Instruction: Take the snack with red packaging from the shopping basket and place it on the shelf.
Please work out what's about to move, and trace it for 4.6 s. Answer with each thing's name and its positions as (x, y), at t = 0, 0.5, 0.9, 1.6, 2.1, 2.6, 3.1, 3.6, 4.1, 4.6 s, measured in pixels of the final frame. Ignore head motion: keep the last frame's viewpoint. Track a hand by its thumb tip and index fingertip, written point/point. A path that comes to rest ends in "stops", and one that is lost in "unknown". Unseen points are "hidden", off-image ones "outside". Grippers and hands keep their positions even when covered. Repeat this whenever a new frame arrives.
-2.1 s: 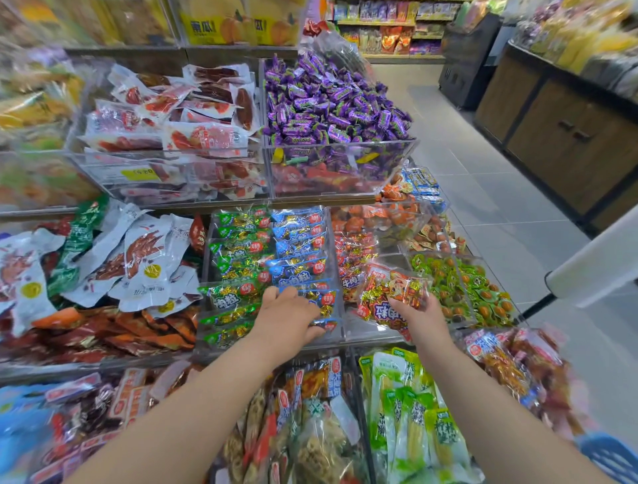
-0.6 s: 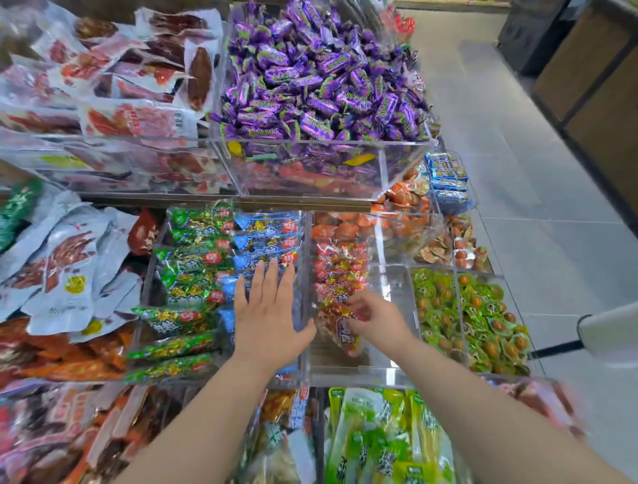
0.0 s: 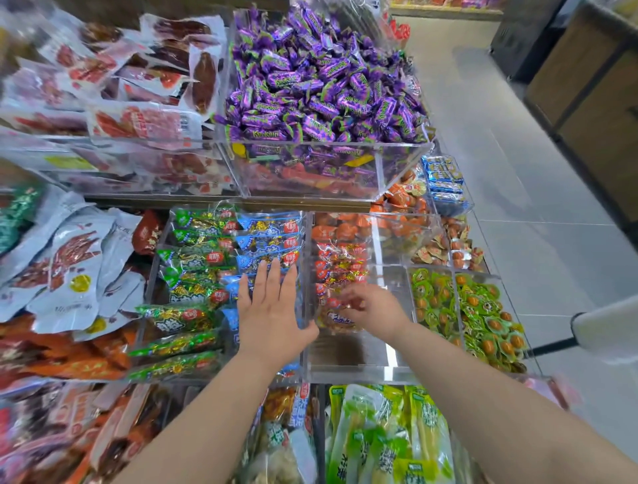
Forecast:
left hand: (317, 317)/(289, 260) (313, 318)/(288, 266) (312, 317)/(289, 266) (324, 315)/(301, 262) outside outside outside outside outside outside
right hand: (340, 311)/(334, 297) (346, 328)/(371, 280) (332, 324)/(350, 310) (392, 335)/(393, 325) outside outside outside outside outside outside

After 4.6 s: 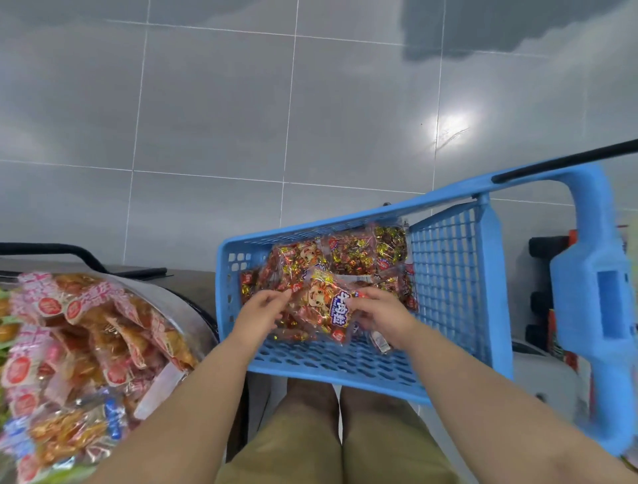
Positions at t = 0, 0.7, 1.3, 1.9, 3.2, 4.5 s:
red beef snack packet: (325, 304) (280, 299) (307, 274) (274, 287) (202, 384) hidden
red beef snack packet: (351, 254) (350, 256) (323, 306) (301, 302) (248, 369) outside
red beef snack packet: (390, 245) (390, 245) (390, 245) (382, 243) (318, 335) hidden
left hand: (291, 290)/(289, 296) (284, 294)/(271, 285) (300, 270)/(308, 272) (300, 294)/(279, 283) (248, 384)/(221, 358) outside
right hand: (342, 301)/(343, 296) (357, 259)/(369, 254) (342, 294)/(350, 302) (376, 246)/(405, 229) (316, 342)/(319, 310) unknown

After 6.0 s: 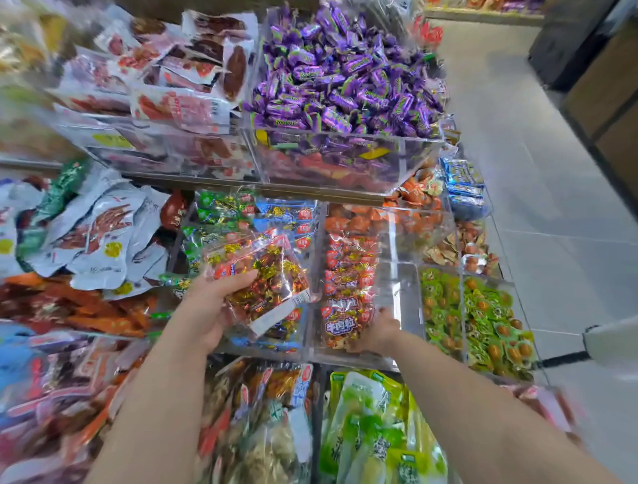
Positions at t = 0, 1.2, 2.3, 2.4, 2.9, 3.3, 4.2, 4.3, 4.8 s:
red beef snack packet: (235, 259) (266, 261) (294, 296) (299, 292) (264, 269) (267, 272) (265, 273) (265, 271) (279, 278)
red beef snack packet: (271, 285) (300, 293) (339, 320) (342, 321) (353, 319) (349, 325) stops
red beef snack packet: (346, 325) (349, 301) stops
left hand: (257, 277)/(251, 261) (293, 285)/(282, 266) (296, 277)/(290, 270) (300, 277)/(285, 264) (240, 253)/(242, 251) (242, 254)/(244, 255) (241, 258)/(235, 262) (241, 258)/(235, 262) (254, 269)/(274, 263)
right hand: (342, 347)/(382, 312) (366, 306)/(403, 296) (320, 330)/(357, 265) (320, 334)/(370, 262) (354, 318)/(361, 307) (344, 341)/(388, 307) (380, 257)/(358, 274) (391, 252)/(377, 271) (399, 241)/(395, 251)

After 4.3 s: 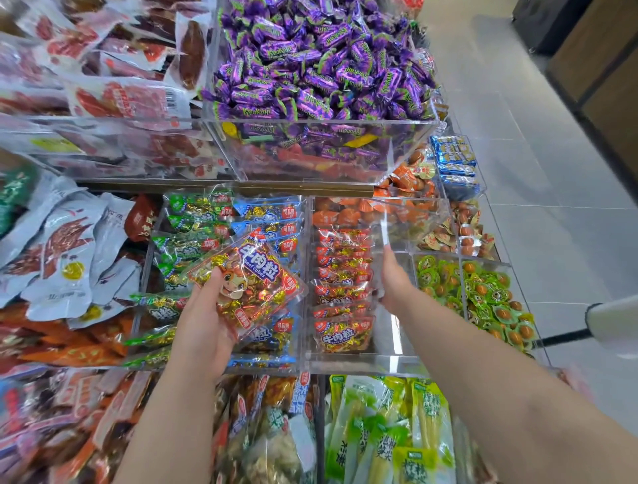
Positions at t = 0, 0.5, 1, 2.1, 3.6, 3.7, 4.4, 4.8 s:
red beef snack packet: (250, 280) (264, 290) (370, 294) (346, 338) (348, 350) stops
left hand: (220, 269)/(217, 271) (236, 283)/(258, 273) (355, 292)/(366, 275) (329, 308)/(327, 305) (341, 351)/(357, 272) (339, 352)/(357, 273) (389, 323)/(382, 311) (423, 470)/(421, 469)
right hand: (385, 245)/(372, 264) (393, 234)/(389, 243) (386, 309)/(383, 280) (361, 358)/(351, 344) (382, 297)/(374, 269) (382, 284)/(381, 256) (433, 324)/(427, 309) outside

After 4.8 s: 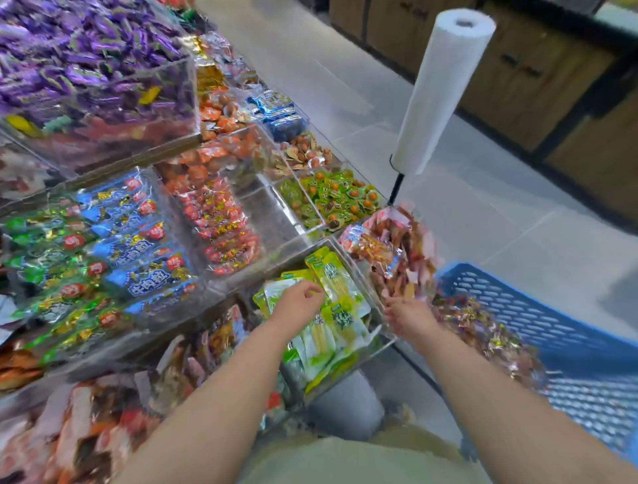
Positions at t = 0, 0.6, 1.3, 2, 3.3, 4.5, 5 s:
red beef snack packet: hidden hidden hidden (493, 360) (510, 327) (475, 282) (497, 277)
red beef snack packet: hidden hidden (467, 318) (467, 318) (467, 318) (483, 333) (513, 303)
left hand: (322, 292)/(323, 293) (378, 408)/(377, 413) (452, 319)/(454, 324) (444, 279)/(436, 274) (454, 286)/(441, 276) (478, 287)/(472, 278) (522, 265)/(490, 287)
right hand: (389, 305)/(385, 305) outside (574, 438)/(577, 436) (523, 378)/(512, 383) (524, 329)/(524, 335) (491, 328)/(507, 349) (516, 300)/(521, 309)

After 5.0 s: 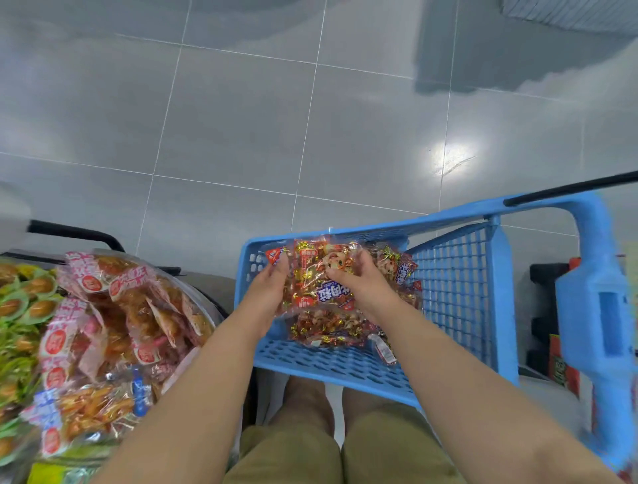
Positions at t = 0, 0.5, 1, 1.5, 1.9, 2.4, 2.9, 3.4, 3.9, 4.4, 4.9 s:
red beef snack packet: (282, 267) (281, 270) (280, 282) (269, 284) (260, 290) hidden hidden hidden hidden hidden hidden
red beef snack packet: (323, 273) (309, 284) (308, 300) (300, 302) (295, 307) (254, 383) outside outside outside hidden outside
red beef snack packet: (393, 264) (373, 263) (373, 266) (364, 266) (383, 282) (337, 360) outside outside hidden outside outside
left hand: (286, 247)/(294, 259) (305, 282)/(296, 272) (307, 291)/(282, 280) (301, 300)/(288, 289) (296, 303)/(280, 292) (260, 395)/(218, 357) outside unknown
right hand: (323, 269)/(342, 249) (374, 265)/(381, 260) (380, 260)/(408, 276) (365, 272)/(379, 265) (390, 270)/(394, 260) (339, 353)/(332, 300) outside outside outside outside outside

